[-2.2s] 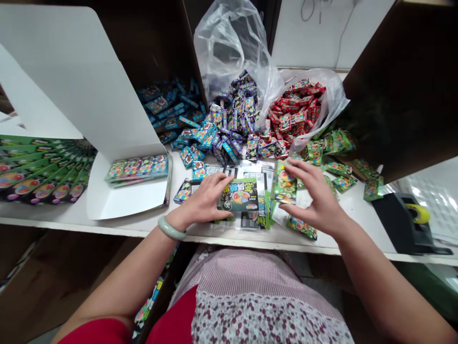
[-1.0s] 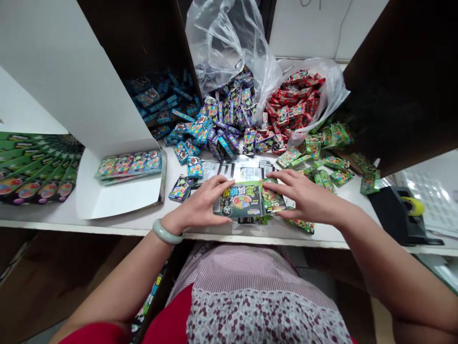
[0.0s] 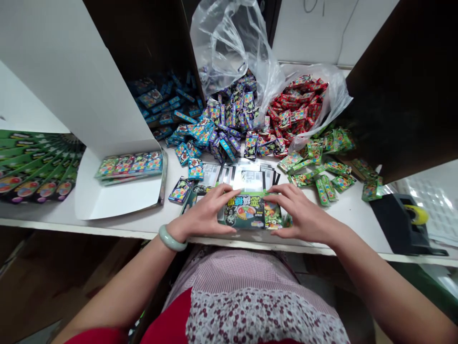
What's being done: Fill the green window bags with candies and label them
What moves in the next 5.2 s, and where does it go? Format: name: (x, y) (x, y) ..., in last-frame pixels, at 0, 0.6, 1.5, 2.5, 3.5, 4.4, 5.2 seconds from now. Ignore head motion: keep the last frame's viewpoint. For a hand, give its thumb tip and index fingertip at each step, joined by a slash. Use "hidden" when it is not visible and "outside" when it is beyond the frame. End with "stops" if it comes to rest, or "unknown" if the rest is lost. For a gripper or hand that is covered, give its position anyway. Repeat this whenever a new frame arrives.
green window bag: (245, 211) (225, 190) (211, 185) (214, 190) (218, 200) (216, 195) (195, 207)
red candy box: hidden hidden (272, 145) (262, 168) hidden hidden hidden
purple candy box: (267, 148) (267, 148) (267, 148) (267, 148) (267, 148) (253, 169) hidden
left hand: (236, 232)/(243, 191) (223, 210)/(222, 174) (210, 200)/(206, 168) (212, 207)/(208, 174) (215, 218)/(212, 183) (214, 215)/(208, 179) (198, 231)/(190, 189)
right hand: (271, 228)/(263, 199) (275, 170)/(271, 167) (267, 150)/(265, 151) (267, 169)/(271, 153) (239, 201)/(233, 194) (257, 178)/(262, 152) (228, 176)/(223, 181)

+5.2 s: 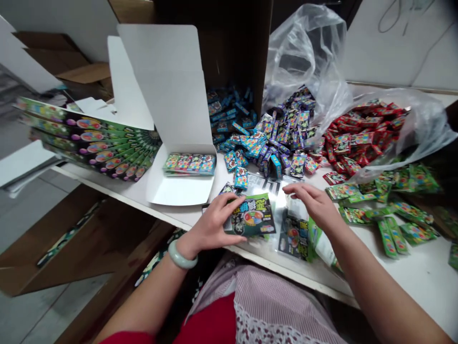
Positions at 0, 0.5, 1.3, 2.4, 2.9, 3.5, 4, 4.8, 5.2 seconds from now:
green window bag: (249, 216) (218, 214) (215, 210) (270, 207) (285, 244) (277, 240) (275, 246) (276, 245) (278, 248)
blue candy box: (240, 179) (239, 178) (239, 175) (293, 202) hidden hidden hidden hidden hidden
left hand: (247, 241)/(249, 198) (216, 236)/(212, 198) (215, 228)/(209, 193) (266, 229)/(264, 191) (283, 227)/(279, 199) (273, 225)/(269, 201) (265, 209)/(265, 210) (271, 207)/(268, 211) (269, 221)/(272, 216)
right hand: (285, 193)/(276, 196) (238, 187)/(239, 166) (243, 181)/(240, 176) (289, 215)/(286, 199) (304, 218)/(294, 210) (295, 216)/(294, 210) (293, 216)/(291, 215) (284, 212)/(287, 215) (292, 220)/(290, 217)

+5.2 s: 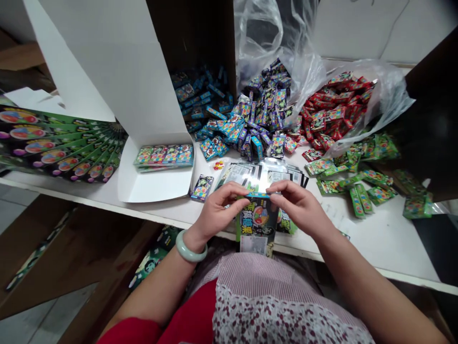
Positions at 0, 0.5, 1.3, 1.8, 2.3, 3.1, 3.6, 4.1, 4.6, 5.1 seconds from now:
green window bag: (258, 226) (259, 225) (272, 214) (272, 215) (273, 217) (261, 220) (260, 224) (148, 152) (157, 148) (157, 148)
green window bag: (222, 191) (222, 191) (222, 191) (222, 191) (222, 191) (222, 191) (222, 191) (222, 191) (222, 191) (232, 184)
small clear label sticker: hidden hidden hidden (345, 214) (353, 218) (262, 187) hidden hidden hidden hidden
left hand: (248, 202)/(250, 196) (250, 200)/(251, 192) (250, 189)/(251, 186) (250, 188)/(250, 184) (256, 188)/(256, 185) (261, 191)/(258, 189) (254, 216)/(255, 200) (154, 156)/(163, 146) (227, 200)/(223, 182) (234, 202)/(228, 183)
right hand: (270, 197)/(267, 195) (270, 202)/(268, 201) (312, 196)/(308, 187) (346, 214)/(342, 211) (357, 213)/(355, 218) (262, 185)/(268, 190) (262, 189)/(265, 193) (252, 206)/(251, 209) (246, 186)/(242, 181) (241, 171)/(241, 164)

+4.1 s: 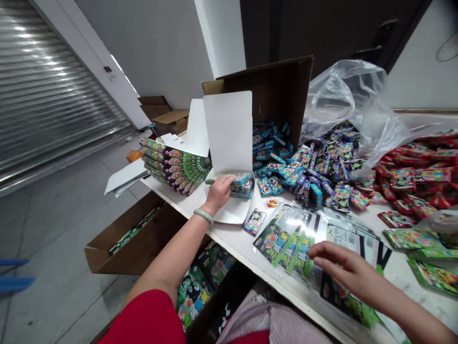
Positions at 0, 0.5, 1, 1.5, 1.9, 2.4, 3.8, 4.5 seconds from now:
green window bag: (276, 232) (276, 232) (289, 224) (318, 228) (315, 231) (318, 253) (359, 312) (347, 306)
left hand: (230, 184)/(237, 178) (281, 239)/(279, 219) (287, 244)/(283, 221) (302, 227)/(310, 218) (297, 221)/(300, 213) (307, 222)/(305, 214) (337, 247)/(337, 231) (328, 243)/(329, 252)
right hand: (314, 256)/(310, 259) (303, 231)/(299, 224) (298, 213)/(298, 205) (326, 231)/(315, 229) (333, 224)/(329, 210) (318, 252)/(322, 247) (379, 262)/(375, 247) (366, 266)/(361, 265)

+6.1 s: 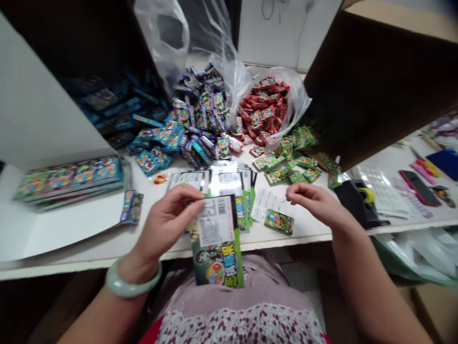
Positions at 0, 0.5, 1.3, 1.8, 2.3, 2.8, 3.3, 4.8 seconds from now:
green window bag: (216, 241) (203, 254) hidden hidden (189, 197) (179, 206) (179, 206) (187, 212)
green candy box: (335, 177) (335, 177) (335, 177) (337, 171) (298, 177) (216, 195) (210, 204) (227, 199)
small clear label sticker: (286, 199) (200, 201) hidden hidden hidden hidden hidden hidden
left hand: (202, 202)/(203, 201) (196, 205)/(197, 209) unknown
right hand: (286, 196)/(288, 201) (197, 199)/(211, 204) (239, 181)/(234, 184) (336, 175)/(340, 169) (307, 177)/(301, 171) (224, 209)/(216, 199) (233, 193)/(229, 186) (231, 209)/(230, 184)

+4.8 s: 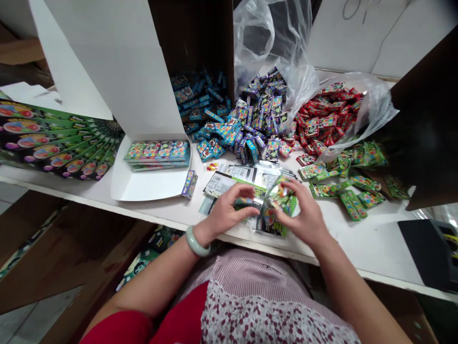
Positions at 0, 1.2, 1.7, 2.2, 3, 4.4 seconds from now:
green candy box: (276, 197) (282, 205) hidden hidden hidden hidden
red candy box: (306, 160) (306, 160) (306, 160) (303, 155) (292, 151) (281, 197)
left hand: (257, 209)/(254, 187) (239, 223)/(249, 185) (241, 214)/(246, 178) (234, 206)/(237, 173) (235, 205)/(239, 173) (243, 224)/(248, 181)
right hand: (277, 208)/(283, 183) (285, 220)/(272, 198) (268, 208)/(267, 183) (298, 159)/(305, 157) (290, 160)/(295, 141) (290, 215)/(279, 191)

